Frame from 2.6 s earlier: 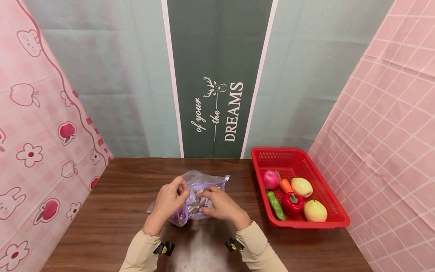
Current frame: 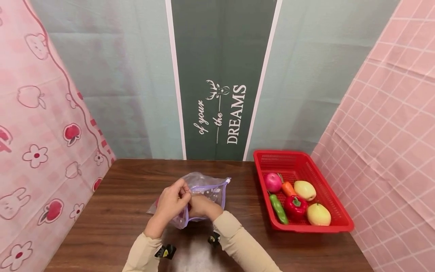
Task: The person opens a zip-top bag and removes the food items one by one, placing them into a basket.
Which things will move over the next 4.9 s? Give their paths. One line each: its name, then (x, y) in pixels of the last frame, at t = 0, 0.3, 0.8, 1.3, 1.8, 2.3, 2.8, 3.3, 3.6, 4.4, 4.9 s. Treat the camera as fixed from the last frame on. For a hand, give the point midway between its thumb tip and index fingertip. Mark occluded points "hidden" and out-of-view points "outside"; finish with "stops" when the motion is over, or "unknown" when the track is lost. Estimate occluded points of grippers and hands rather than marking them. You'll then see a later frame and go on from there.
purple onion: hidden (193, 209) (204, 211) (214, 206) (229, 200) (246, 193) (264, 187) (274, 184) (277, 186) (280, 187) (283, 191)
right hand: (187, 213) (193, 212) (204, 214) (215, 210) (230, 203) (248, 197) (266, 191) (277, 187) (281, 188) (283, 190) (286, 193)

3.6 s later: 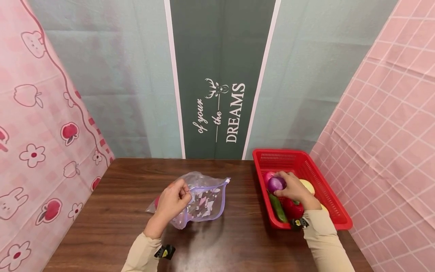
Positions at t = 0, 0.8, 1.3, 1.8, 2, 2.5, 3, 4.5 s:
purple onion: (277, 185) (279, 186) (282, 190) (284, 190) stops
right hand: (280, 187) (283, 189) (285, 192) (284, 187) (283, 185) (274, 188) (257, 192) (210, 207)

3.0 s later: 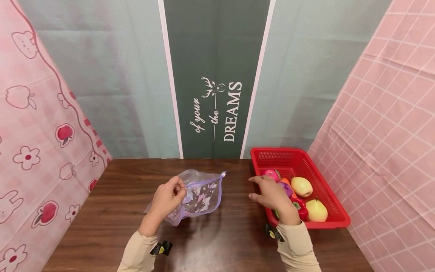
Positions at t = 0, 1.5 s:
right hand: (254, 191) (207, 207)

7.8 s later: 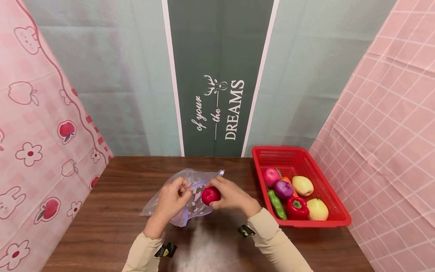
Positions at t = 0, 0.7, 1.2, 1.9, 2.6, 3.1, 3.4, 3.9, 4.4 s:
small round red fruit: (211, 196) (223, 188) (238, 179) (260, 176) (274, 178) (274, 182) stops
right hand: (213, 199) (227, 190) (242, 181) (268, 177) (282, 179) (279, 184) (278, 184) (278, 186) (277, 181)

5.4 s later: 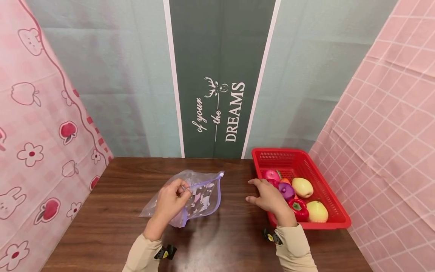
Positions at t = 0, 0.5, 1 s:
right hand: (253, 193) (237, 197) (218, 202)

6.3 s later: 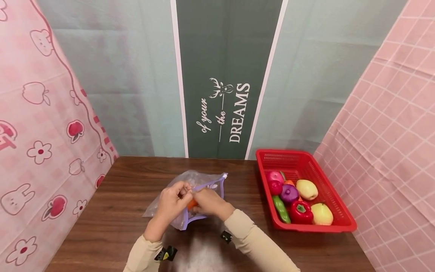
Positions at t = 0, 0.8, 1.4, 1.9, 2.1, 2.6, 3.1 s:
clear zip-top bag with purple zipper: (187, 197) (186, 196) (184, 195) (182, 193) stops
orange: (193, 203) (208, 198) (222, 187) (246, 182) (254, 182) (273, 186) (289, 189)
left hand: (191, 195) (191, 193) (189, 192) (192, 191) (194, 191) (196, 193) (201, 195)
right hand: (194, 208) (211, 203) (227, 193) (250, 190) (259, 189) (280, 192) (295, 193)

